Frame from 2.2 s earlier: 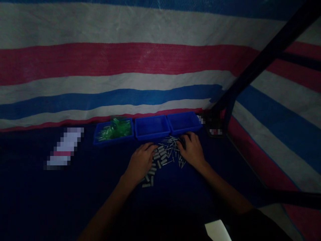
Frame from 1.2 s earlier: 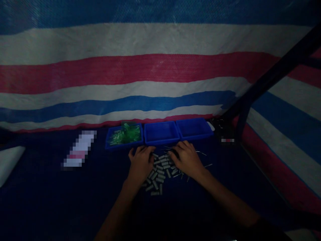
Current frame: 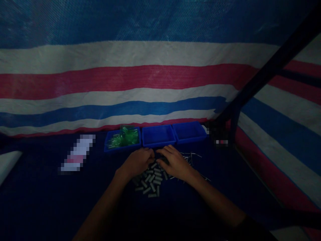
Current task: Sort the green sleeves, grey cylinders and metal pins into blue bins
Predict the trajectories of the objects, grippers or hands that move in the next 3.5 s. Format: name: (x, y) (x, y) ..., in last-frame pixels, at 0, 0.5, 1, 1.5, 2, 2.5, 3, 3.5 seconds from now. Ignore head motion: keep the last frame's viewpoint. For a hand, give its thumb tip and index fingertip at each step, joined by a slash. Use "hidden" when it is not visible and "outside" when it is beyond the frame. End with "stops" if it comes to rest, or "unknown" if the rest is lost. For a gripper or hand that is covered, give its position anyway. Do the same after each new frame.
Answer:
grey cylinder: hidden (154, 144) (149, 137) (152, 137) (149, 136) stops
grey cylinder: hidden hidden hidden hidden hidden (146, 157) (152, 140) (149, 135)
left hand: (152, 158)/(153, 160) (151, 140)/(152, 136) (150, 141)/(151, 140) (141, 161)/(141, 162) (139, 159)/(142, 159) (142, 156)/(145, 158) (149, 139)/(151, 140) (145, 134)/(146, 132)
right hand: (158, 161)/(155, 154) (158, 147)/(153, 146) (155, 137)/(153, 137) (154, 138)/(153, 137) (149, 152)/(146, 149) (153, 159)/(149, 153) (155, 142)/(151, 140) (149, 136)/(146, 134)

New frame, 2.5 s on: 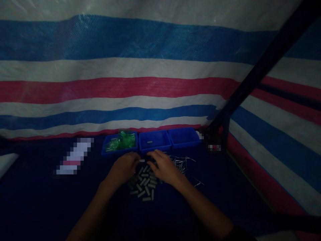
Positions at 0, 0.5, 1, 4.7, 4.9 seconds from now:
grey cylinder: (142, 161) (148, 142) (145, 138) (144, 141) (144, 141)
left hand: (138, 160)/(140, 161) (144, 141)/(147, 143) (141, 137)/(142, 135) (139, 161)/(142, 162) (140, 162)/(141, 169)
right hand: (149, 162)/(145, 156) (150, 144)/(147, 142) (145, 139)/(142, 137) unknown

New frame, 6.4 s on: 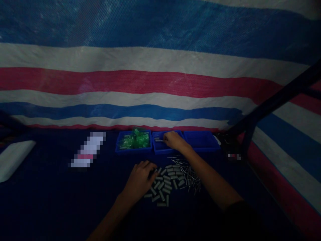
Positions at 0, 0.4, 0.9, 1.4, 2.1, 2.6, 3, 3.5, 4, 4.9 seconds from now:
grey cylinder: hidden hidden hidden hidden (155, 170) (155, 165) (169, 136) stops
grey cylinder: hidden hidden hidden hidden hidden hidden hidden hidden (154, 176) (159, 170)
left hand: (156, 173)/(157, 170) (155, 172)/(157, 170) (155, 170)/(156, 170) (155, 171)/(156, 170) (152, 172)/(154, 170) (154, 166)/(156, 161) (150, 175)/(155, 169) (152, 180)/(156, 176) (150, 176)/(157, 175) (157, 169)/(157, 170)
right hand: (165, 141)/(164, 141) (164, 136)/(165, 137) (166, 142)/(163, 143) (163, 144)/(158, 142) (160, 168)/(158, 169) (160, 172)/(157, 170) (174, 137)/(172, 136) (170, 136)/(171, 136) (174, 135)/(173, 136) (161, 176)/(159, 174)

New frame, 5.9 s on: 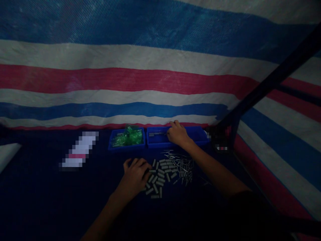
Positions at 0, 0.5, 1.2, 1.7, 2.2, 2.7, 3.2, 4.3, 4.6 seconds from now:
grey cylinder: hidden (151, 163) (155, 161) (151, 164) (151, 164) (159, 165) (162, 134) (157, 135) (157, 135)
left hand: (148, 173)/(152, 170) (147, 164)/(149, 164) (155, 164)/(154, 161) (150, 166)/(150, 165) (148, 166)/(149, 166) (157, 164)/(158, 168) (160, 166)/(160, 164) (153, 163)/(155, 163) (155, 160)/(157, 165)
right hand: (168, 134)/(169, 134) (170, 132)/(168, 129) (172, 136)/(172, 135) (170, 131)/(169, 131) (171, 132)/(172, 130) (161, 169)/(158, 166) (165, 134)/(164, 134) (162, 164)/(159, 161) (163, 160)/(159, 158)

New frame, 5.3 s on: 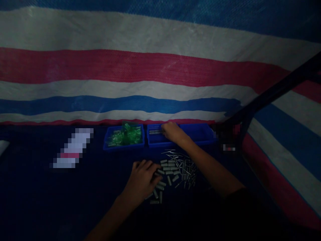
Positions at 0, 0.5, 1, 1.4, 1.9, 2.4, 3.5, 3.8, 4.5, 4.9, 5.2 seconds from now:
grey cylinder: hidden hidden (159, 168) (162, 167) (165, 158) (168, 130) stops
grey cylinder: hidden hidden hidden hidden hidden hidden (163, 169) (161, 167) (164, 133) (153, 135) (151, 134)
left hand: (160, 176)/(161, 169) (155, 169)/(158, 169) (159, 168)/(159, 156) (161, 168)/(162, 166) (161, 168)/(163, 164) (165, 175)/(165, 171) (160, 171)/(163, 164) (158, 168)/(161, 166) (147, 165)/(150, 166) (148, 174)/(153, 169) (148, 167)/(153, 164)
right hand: (166, 131)/(164, 131) (168, 144)/(164, 142) (165, 173)/(160, 171) (167, 172)/(164, 168) (172, 161)/(167, 158) (169, 129)/(169, 130) (166, 174)/(163, 171) (165, 172)/(162, 169) (167, 134)/(164, 132) (157, 137)/(153, 135) (156, 133)/(153, 132)

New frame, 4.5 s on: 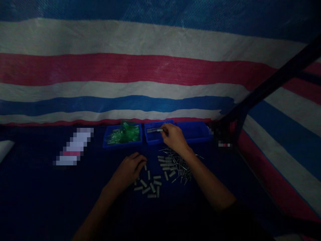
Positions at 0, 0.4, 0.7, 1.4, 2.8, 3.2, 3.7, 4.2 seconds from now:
grey cylinder: (160, 131) (150, 134) stops
grey cylinder: (145, 167) (147, 168) (146, 162) (149, 159) (164, 136) (155, 131) stops
left hand: (144, 162)/(147, 163) (145, 171)/(150, 165) (145, 164)/(150, 161) (150, 160)/(150, 159) (152, 171)/(148, 167) (149, 168)/(148, 170) (149, 162)/(151, 160) (151, 165)/(152, 161)
right hand: (163, 131)/(160, 130) (154, 136)/(151, 134) (153, 131)/(151, 130) (156, 165)/(150, 161) (166, 138)/(164, 138) (159, 131)/(157, 133) (165, 136)/(162, 138) (156, 166)/(154, 165)

